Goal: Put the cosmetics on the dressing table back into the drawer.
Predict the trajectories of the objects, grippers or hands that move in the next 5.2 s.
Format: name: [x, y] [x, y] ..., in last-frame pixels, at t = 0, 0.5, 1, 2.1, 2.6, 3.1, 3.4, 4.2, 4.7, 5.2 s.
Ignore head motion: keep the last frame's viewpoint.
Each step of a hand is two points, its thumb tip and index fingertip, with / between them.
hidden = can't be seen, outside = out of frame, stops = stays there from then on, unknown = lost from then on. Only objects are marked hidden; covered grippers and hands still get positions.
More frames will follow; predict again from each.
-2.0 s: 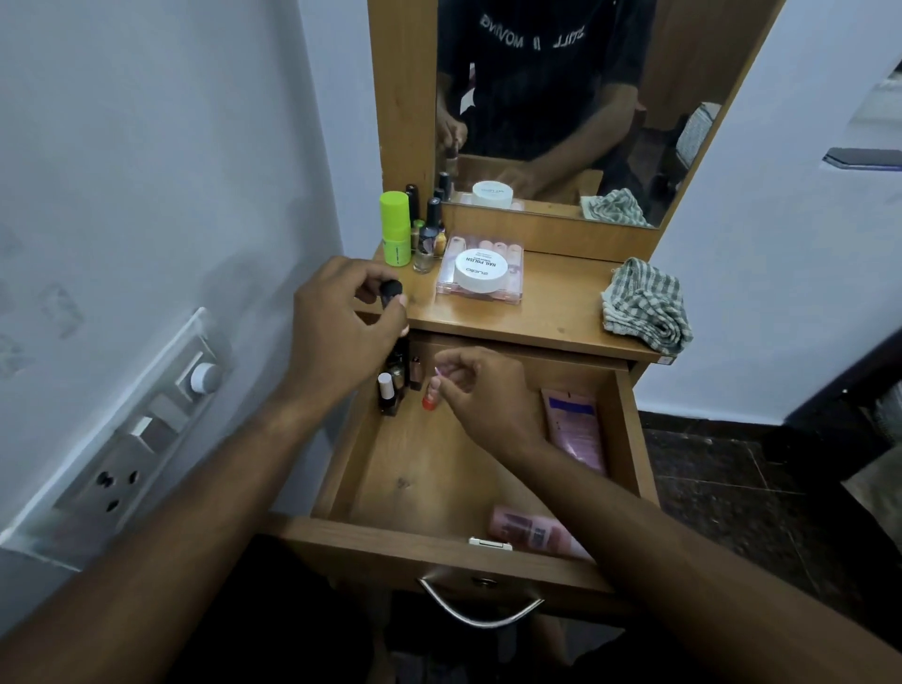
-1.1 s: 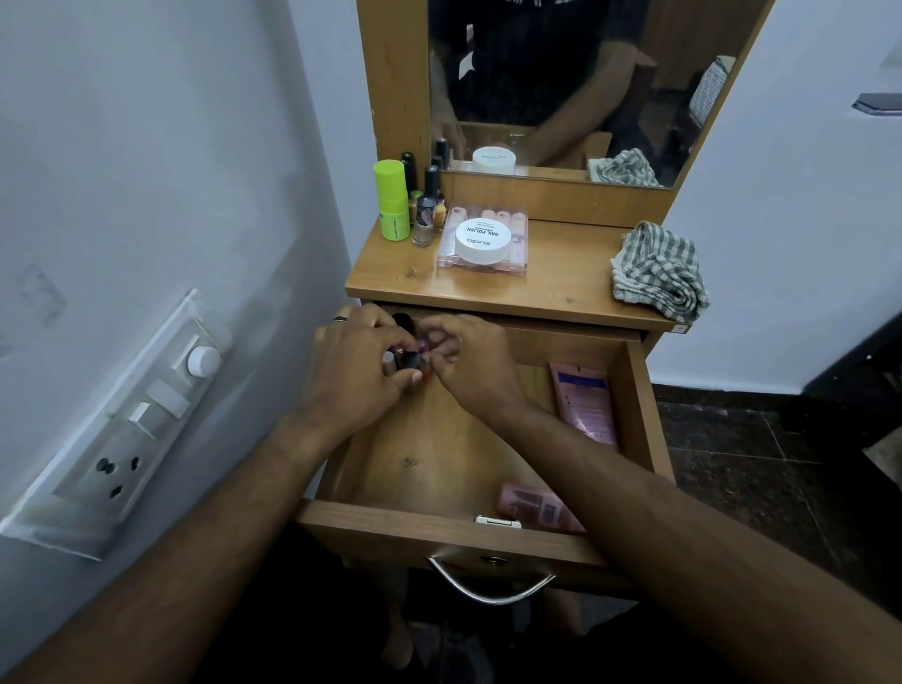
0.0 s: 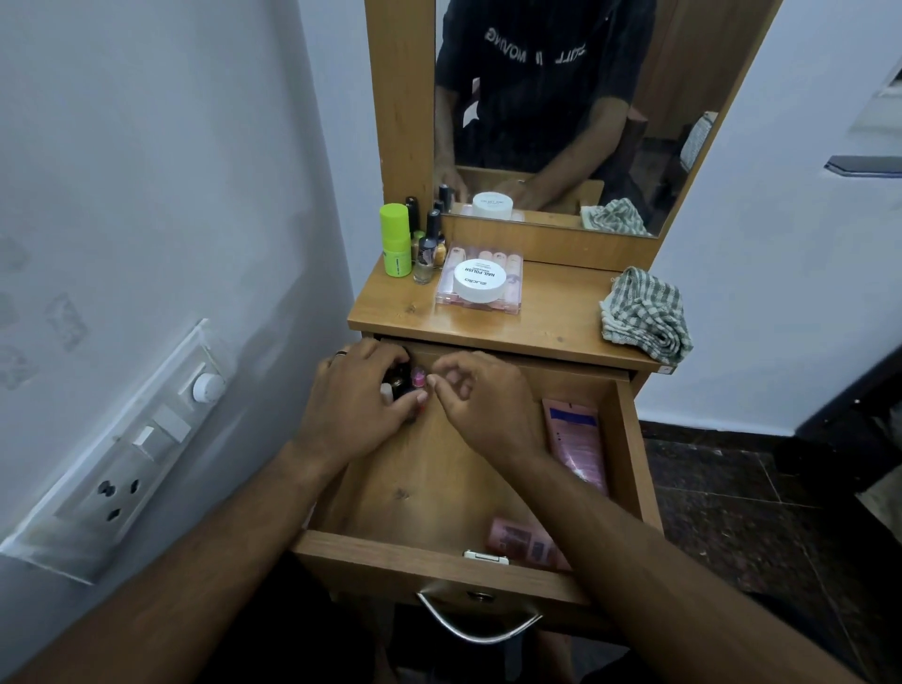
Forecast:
lime green bottle: [396, 240] [396, 240] [399, 232] [369, 360] [386, 409] [387, 418] stops
clear nail polish bottle with dark cap: [424, 262] [424, 262] [424, 248] [413, 396] [421, 411] [411, 411] [413, 413] [415, 427] stops
left hand: [423, 392]/[407, 358] [380, 242]/[363, 206] [411, 220]/[412, 189] [373, 356]/[369, 320] [394, 413]/[388, 379] [398, 420]/[382, 386] [400, 421]/[384, 388] [380, 351]/[367, 334] [377, 334]/[375, 319] [375, 338]/[374, 322]
right hand: [435, 380]/[435, 369] [423, 264]/[430, 249] [416, 234]/[423, 224] [410, 385]/[416, 361] [416, 412]/[416, 388] [405, 414]/[406, 388] [411, 415]/[411, 391] [432, 426]/[416, 408] [424, 429]/[413, 396] [418, 434]/[416, 393]

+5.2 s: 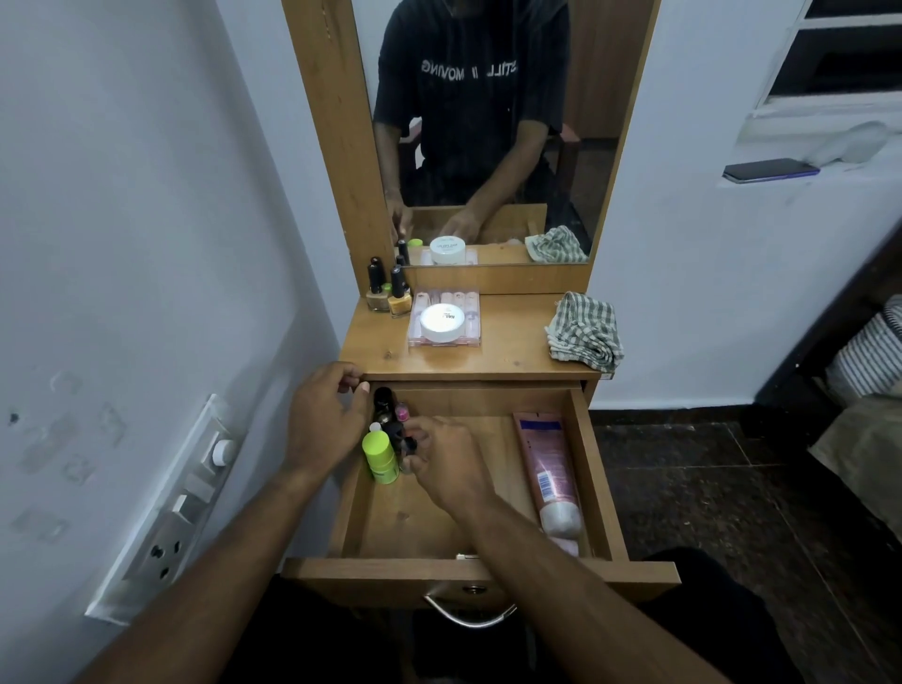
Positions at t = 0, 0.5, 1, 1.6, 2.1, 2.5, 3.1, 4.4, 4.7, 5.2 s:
beige nail polish bottle with black cap: [376, 288] [376, 288] [376, 288] [375, 277] [373, 279] [357, 287] [342, 336] [381, 479] [378, 487] [380, 489]
yellow-orange nail polish bottle with black cap: [399, 293] [399, 293] [399, 293] [394, 290] [393, 291] [390, 293] [389, 483] hidden hidden hidden
left hand: [361, 387]/[358, 374] [360, 367]/[356, 357] [368, 274]/[365, 266] [377, 273]/[375, 259] [373, 274]/[374, 265] [352, 278]/[350, 265] [333, 324]/[330, 311] [392, 481]/[383, 466] [395, 488]/[379, 476] [392, 490]/[379, 473]
right hand: [409, 463]/[402, 428] [406, 439]/[408, 423] [405, 293]/[408, 280] [390, 275]/[392, 271] [393, 278]/[390, 265] [391, 281]/[391, 262] [384, 480]/[376, 459] [418, 456]/[407, 440] stops

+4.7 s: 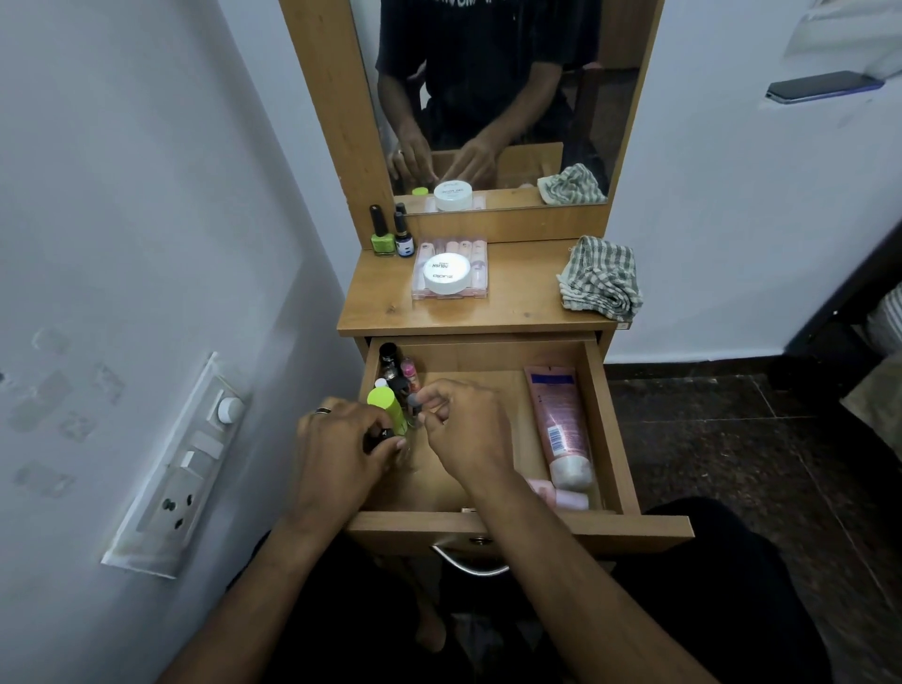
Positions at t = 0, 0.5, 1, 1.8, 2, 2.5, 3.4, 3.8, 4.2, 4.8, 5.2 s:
green nail polish bottle with black cap: [382, 233] [382, 233] [382, 233] [388, 236] [384, 234] [379, 235] [371, 299] [397, 360] [391, 404] [396, 443] [403, 459]
black nail polish bottle with white label: [403, 234] [403, 234] [403, 234] [403, 235] hidden hidden [424, 281] [438, 396] [424, 423] [417, 433] [417, 433]
left hand: [401, 445]/[385, 433] [399, 447]/[386, 431] [391, 359]/[388, 365] [380, 228]/[381, 215] [375, 227]/[377, 215] [371, 228]/[378, 221] [365, 291]/[360, 275] [392, 354]/[386, 336] [386, 397]/[382, 379] [401, 438]/[390, 424] [418, 456]/[404, 445]
right hand: [422, 416]/[415, 401] [420, 416]/[417, 400] [418, 412]/[418, 398] [410, 217]/[404, 208] [396, 205]/[390, 201] [403, 215]/[394, 212] [438, 264]/[431, 256] [442, 389]/[436, 379] [420, 417]/[414, 410] [439, 412]/[415, 386] [439, 412]/[431, 383]

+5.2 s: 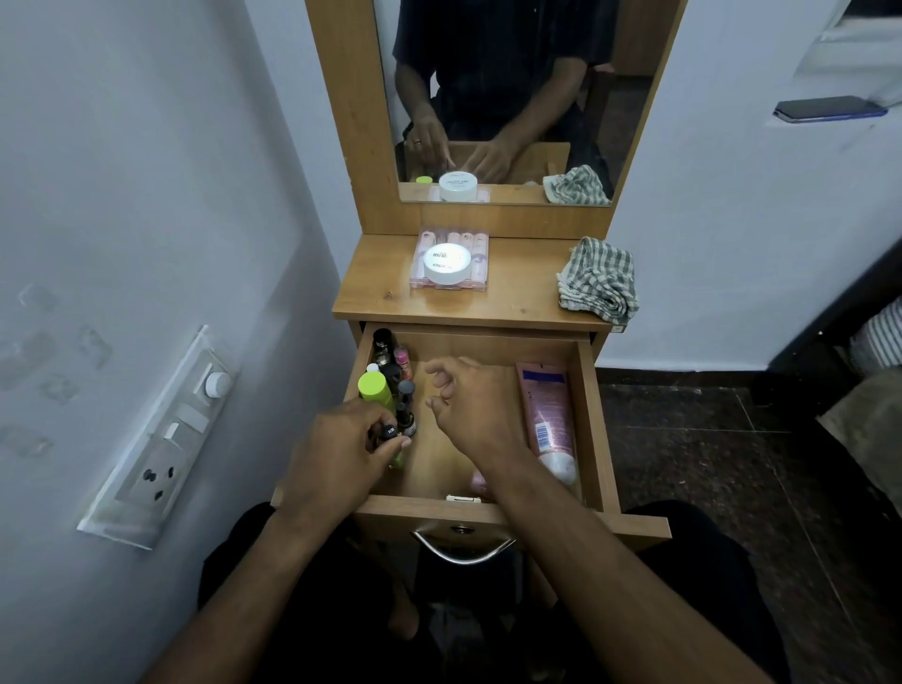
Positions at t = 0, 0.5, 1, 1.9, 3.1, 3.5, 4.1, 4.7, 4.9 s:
round white jar: [447, 262] [447, 262] [447, 259] [430, 450] [434, 465] stops
clear plastic box of pink nails: [450, 262] [450, 262] [450, 262] [450, 262] [450, 262] [451, 258] [451, 261] [467, 329] [471, 361]
left hand: [406, 443]/[392, 431] [405, 452]/[389, 441] [409, 444]/[388, 431] [381, 411]/[376, 427] [390, 297]/[391, 293] [419, 268]/[411, 258] [427, 275]/[427, 255] [434, 351]/[432, 326] [435, 386]/[432, 362]
right hand: [430, 402]/[423, 372] [431, 404]/[428, 391] [435, 277]/[460, 233] [439, 478]/[419, 417] [472, 311]/[473, 288] [463, 284]/[486, 244] [459, 291]/[477, 255] [480, 370]/[503, 330] [484, 406]/[506, 368]

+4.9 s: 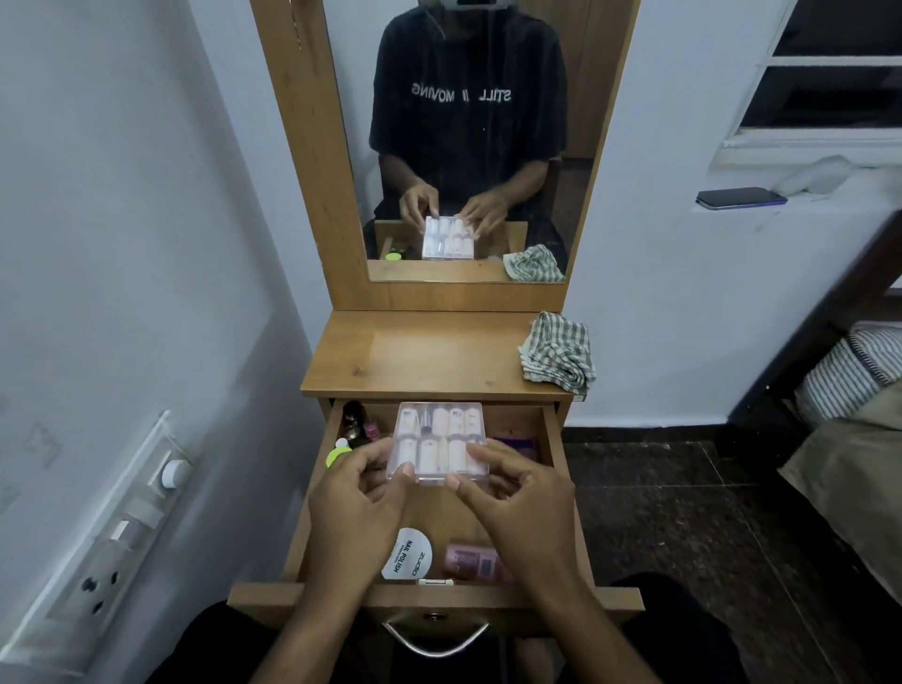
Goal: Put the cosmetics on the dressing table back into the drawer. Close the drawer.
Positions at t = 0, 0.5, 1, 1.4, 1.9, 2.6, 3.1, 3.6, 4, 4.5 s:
clear plastic box of pink nails: [438, 440] [441, 463] [433, 464] [431, 468] [422, 486] [422, 486] [422, 486] [422, 486] hidden hidden
wooden drawer with metal handle: [437, 515] [437, 515] [437, 515] [437, 515] [437, 515] [436, 510] [436, 471] [441, 439] [443, 419] [443, 417]
left hand: [404, 465]/[400, 441] [411, 469]/[410, 459] [420, 485]/[412, 483] [426, 495]/[415, 483] [405, 550]/[413, 537] [397, 631]/[406, 631] [394, 557]/[402, 574] [407, 480]/[404, 479] [422, 458]/[402, 418] [433, 458]/[410, 409]
right hand: [453, 485]/[473, 443] [455, 490]/[462, 462] [450, 498]/[449, 465] [452, 509]/[446, 467] [475, 601]/[475, 592] [495, 652]/[482, 635] [489, 579]/[480, 564] [485, 499]/[480, 466] [472, 475]/[479, 415] [467, 473]/[473, 410]

